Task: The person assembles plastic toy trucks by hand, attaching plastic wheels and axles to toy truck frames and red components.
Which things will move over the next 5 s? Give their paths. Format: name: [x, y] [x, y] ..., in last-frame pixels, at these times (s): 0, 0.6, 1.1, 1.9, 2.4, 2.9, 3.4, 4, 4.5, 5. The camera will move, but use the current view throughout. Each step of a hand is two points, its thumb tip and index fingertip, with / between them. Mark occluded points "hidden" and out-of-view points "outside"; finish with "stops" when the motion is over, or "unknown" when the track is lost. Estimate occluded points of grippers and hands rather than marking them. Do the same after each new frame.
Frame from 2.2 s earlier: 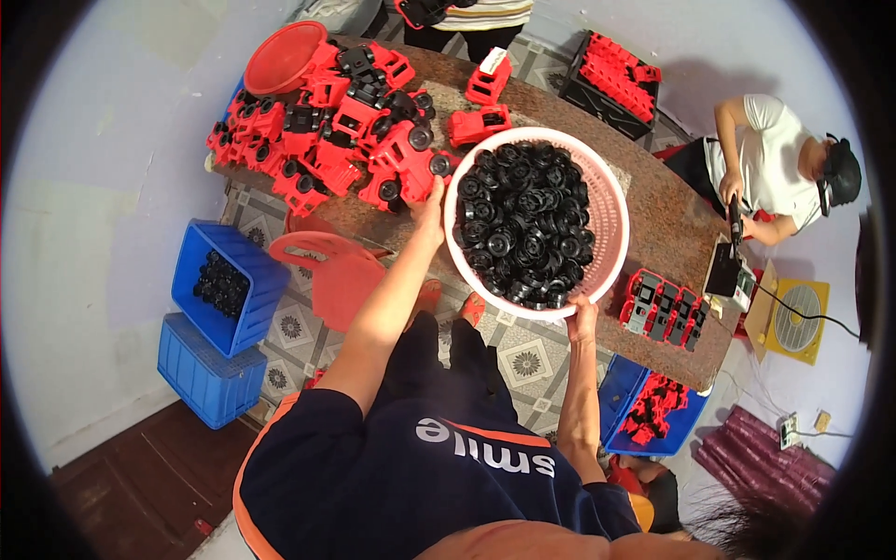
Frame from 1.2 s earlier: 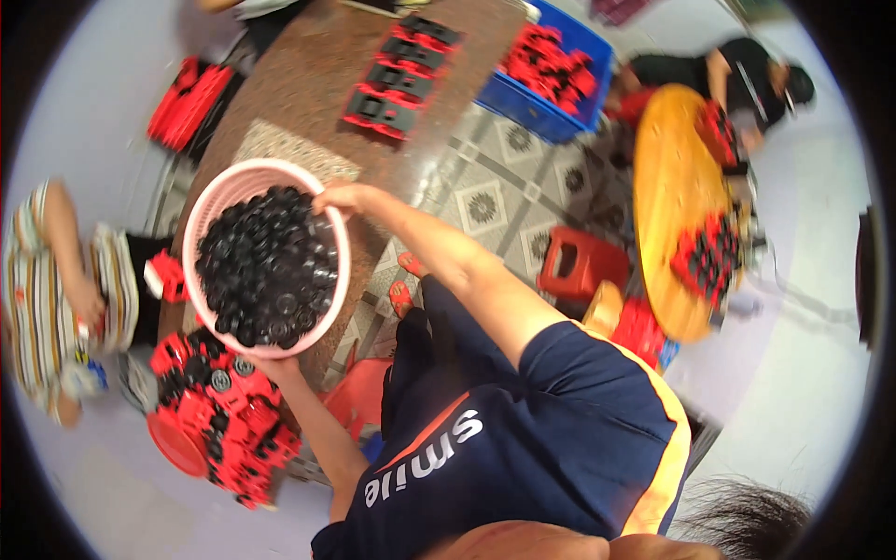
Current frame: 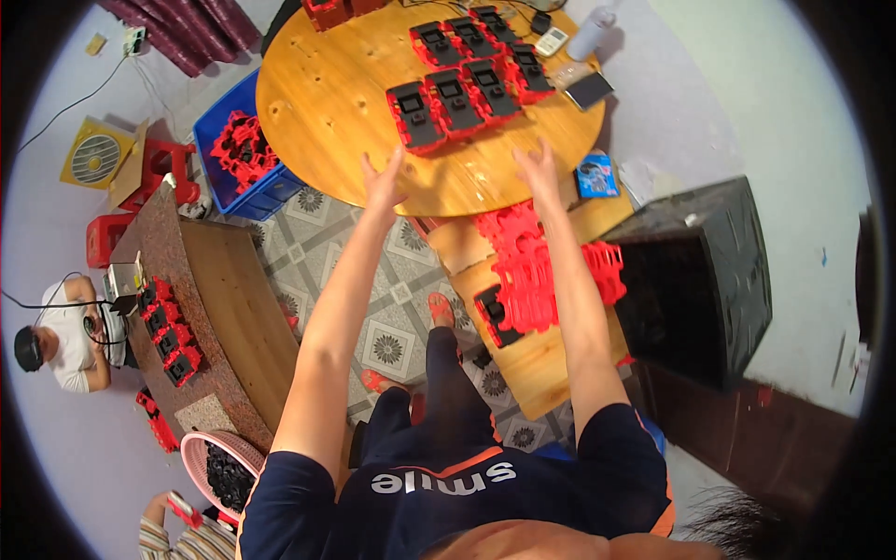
row of three red and black truck bodies: [452, 105] [429, 130] [158, 371] [163, 383] [163, 386] [145, 374] stops
row of three red and black truck bodies: [462, 38] [462, 38] [462, 38] [462, 38] [462, 38] [462, 38] [462, 38] [444, 41] [387, 27] [384, 26]
red and black truck body: [528, 73] [528, 73] [528, 73] [528, 73] [528, 73] [528, 73] [528, 73] [528, 73] [528, 73] [492, 87]
left hand: [400, 148]/[364, 155] [423, 167]/[369, 150] [175, 390]/[168, 409] [179, 391]/[187, 410] [181, 395]/[195, 417] [149, 355]/[139, 370] [337, 165]/[312, 142] [460, 75]/[445, 45] [399, 52]/[389, 33] [415, 102]/[385, 78]
right hand: [514, 150]/[539, 139] [476, 130]/[491, 117] [163, 337]/[157, 307] [163, 362]/[159, 340] [164, 360]/[154, 343] [207, 332]/[195, 315] [438, 117]/[462, 95] [475, 46]/[493, 28] [415, 25]/[429, 8] [490, 112]/[512, 80]

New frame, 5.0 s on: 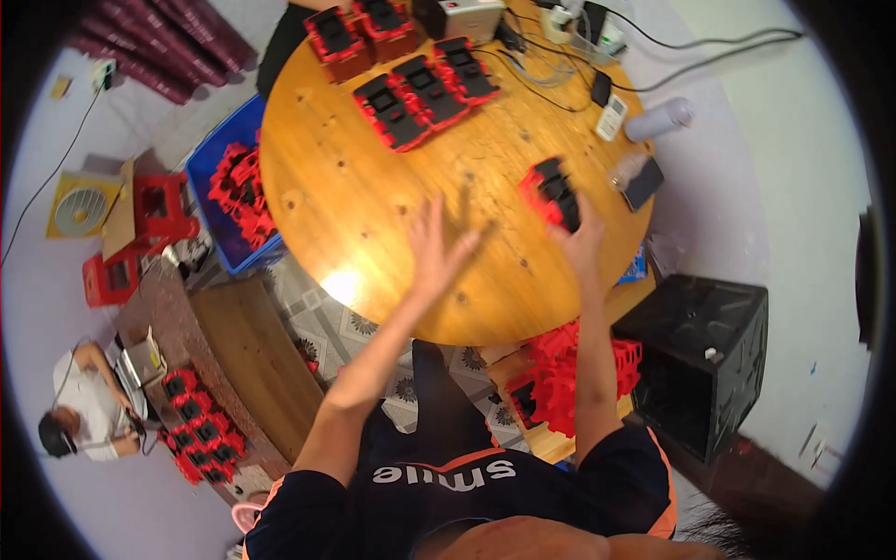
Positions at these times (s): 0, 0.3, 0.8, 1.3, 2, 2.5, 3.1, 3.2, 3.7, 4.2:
red and black truck body: [552, 196] [384, 216] [339, 141] [367, 155] [367, 155] [367, 155] [367, 155] [367, 155] hidden hidden
red plastic chair with backrest: [438, 519] [438, 519] [438, 519] [438, 519] [437, 502] [450, 503] [380, 449] [377, 456] [462, 456] [462, 456]
left hand: [472, 231]/[435, 192] [401, 222]/[358, 211] [331, 133]/[340, 125] [386, 333]/[377, 296] [424, 411]/[434, 383] [440, 394]/[447, 367] [451, 365]/[462, 344] [467, 382]/[478, 364] [539, 507]/[547, 491] [562, 493]/[566, 475]
right hand: [547, 228]/[576, 192] [402, 266]/[427, 204] [439, 384]/[445, 364] [432, 469]/[448, 479] [405, 535]/[398, 538] [410, 519]/[412, 521] [322, 463]/[322, 467] [341, 478]/[338, 480] [490, 527]/[485, 529] [498, 518]/[493, 521]

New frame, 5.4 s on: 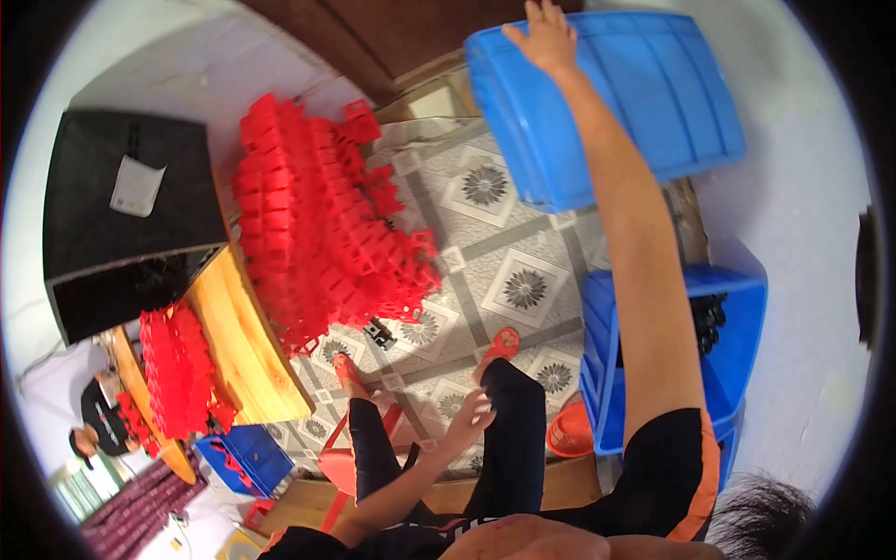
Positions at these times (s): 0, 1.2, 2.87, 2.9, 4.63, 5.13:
empty blue bin: [609, 109] [536, 367] [695, 361] stops
left hand: [493, 415]/[483, 389] [404, 425]/[386, 387] [358, 443]/[355, 428] [363, 441]/[360, 426] [222, 445]/[193, 420] [339, 425]/[340, 415]
right hand: [500, 32]/outside outside [415, 377]/[420, 359] [401, 380]/[403, 364] [195, 320]/[201, 299] [201, 319]/[198, 303]

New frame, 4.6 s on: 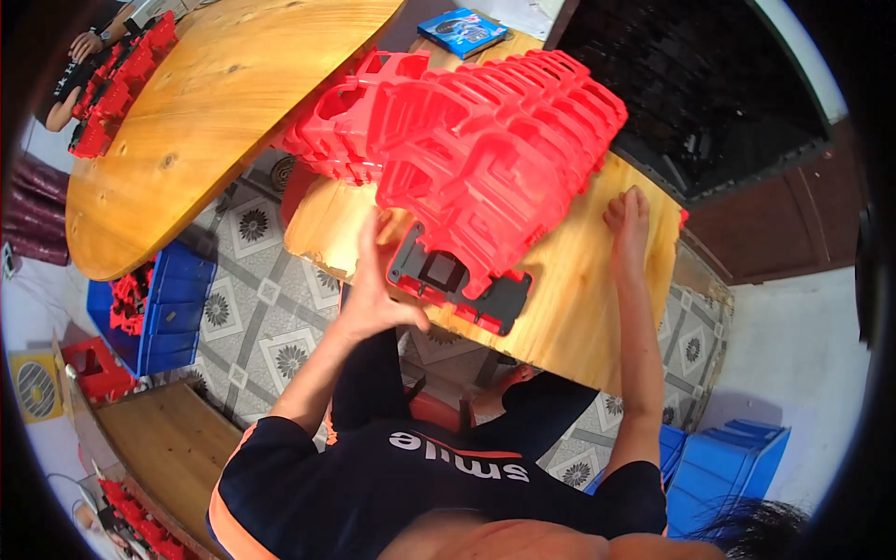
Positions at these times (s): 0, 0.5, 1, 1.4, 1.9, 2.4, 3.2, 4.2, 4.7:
stack of red truck shells: [497, 154] [497, 154] [497, 154] [504, 144] [590, 168] [593, 186] [597, 196] [613, 190] [660, 231]
left hand: [419, 327]/[354, 208] [365, 391]/[369, 380] [334, 358]/[329, 356] [423, 201]/[352, 138] [576, 255]/[542, 141] [524, 369]/[532, 323] [566, 72]/[505, 58] [580, 98]/[548, 84] [658, 112]/[620, 93]
right hand: [631, 197]/[628, 192] [623, 202]/[627, 188] [630, 208]/[635, 200] [511, 192]/[615, 141] [655, 236]/[672, 177] [671, 239]/[683, 211] [568, 339]/[658, 328] [630, 307]/[691, 266] [702, 359]/[748, 301]

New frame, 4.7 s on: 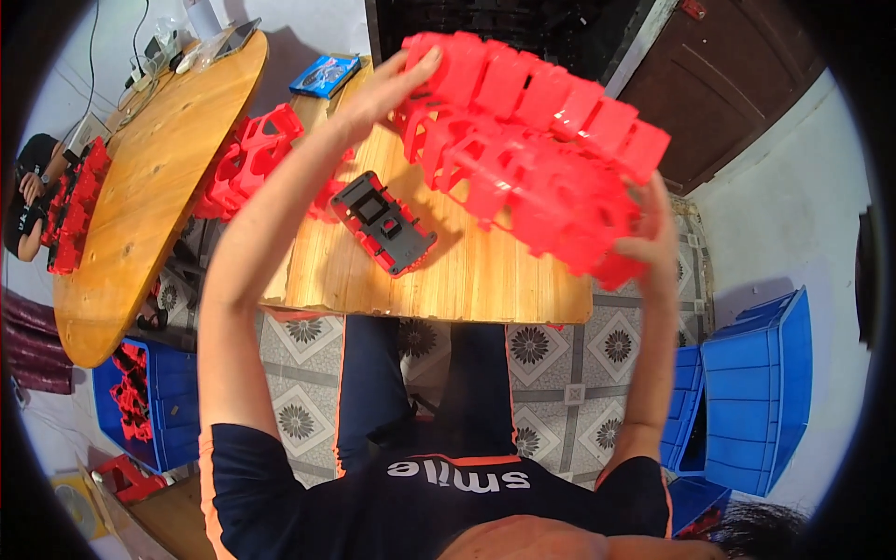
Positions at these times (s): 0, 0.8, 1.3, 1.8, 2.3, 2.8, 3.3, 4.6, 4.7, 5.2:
stack of red truck shells: [532, 154] [472, 141] [462, 170] [464, 178] [468, 169] stops
red and black truck body: [382, 224] [382, 224] [382, 224] [382, 224] [340, 264] [58, 323] [61, 288] stops
large black crate: [504, 28] [504, 28] [504, 28] [504, 28] [504, 28] [504, 28] [504, 28] [504, 28] [504, 28] [479, 38]
left hand: [438, 55]/[427, 62] [400, 59]/[374, 63] [410, 278]/[416, 214] [419, 198]/[373, 150] [353, 304]/[324, 266] [57, 304]/[58, 321] [43, 299]/[39, 325] [368, 26]/outside [378, 10]/outside [363, 7]/outside
right hand: [615, 234]/[640, 160] [545, 89]/[561, 94] [500, 265]/[504, 186] [533, 234]/[566, 222] [365, 323]/[362, 281] [386, 346]/[372, 325] [342, 350]/[329, 331] outside [613, 18]/[640, 27] [601, 41]/[604, 42]

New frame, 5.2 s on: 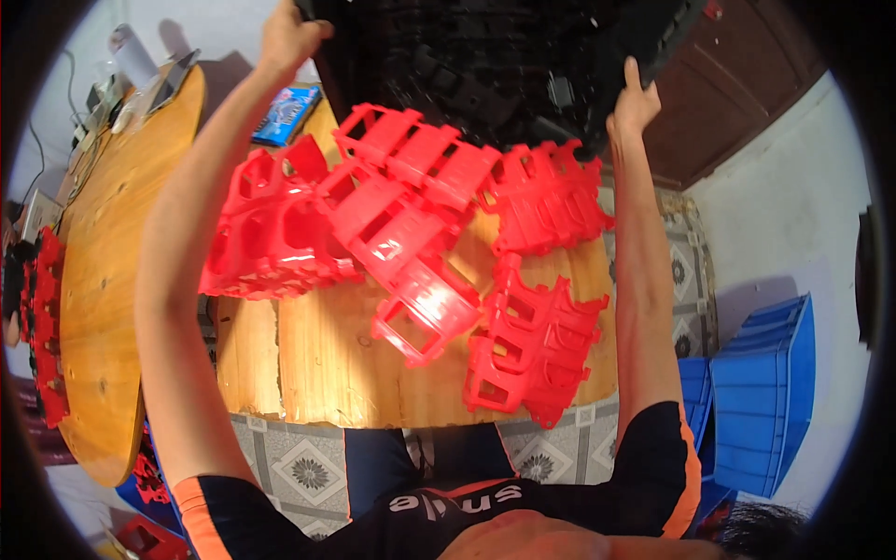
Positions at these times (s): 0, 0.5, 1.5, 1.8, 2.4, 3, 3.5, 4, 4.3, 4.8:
large black crate: [490, 63] [505, 87] [522, 270] stops
black plastic truck chassis: hidden hidden hidden hidden hidden hidden [436, 460] [354, 484] [328, 470] [309, 480]
single red truck shell: [426, 309] [426, 309] [426, 309] [426, 309] [426, 309] [426, 309] [426, 309] [412, 381] [368, 374] [310, 386]
left hand: [326, 24]/[318, 8] [351, 23]/outside [463, 268]/[431, 209] [459, 270]/[438, 226] [458, 249]/[417, 187] [471, 395]/[388, 364] [323, 453]/[409, 398] [354, 485]/[347, 445] [314, 477]/[303, 441] [297, 485]/[285, 457]
right hand: [632, 59]/[632, 59] [646, 68]/[646, 68] [469, 63]/[472, 13] outside [618, 74]/[621, 63] [526, 197]/[546, 149] [520, 431]/[508, 428] [408, 412]/[424, 368] [362, 426]/[341, 416] [335, 441]/[308, 426]

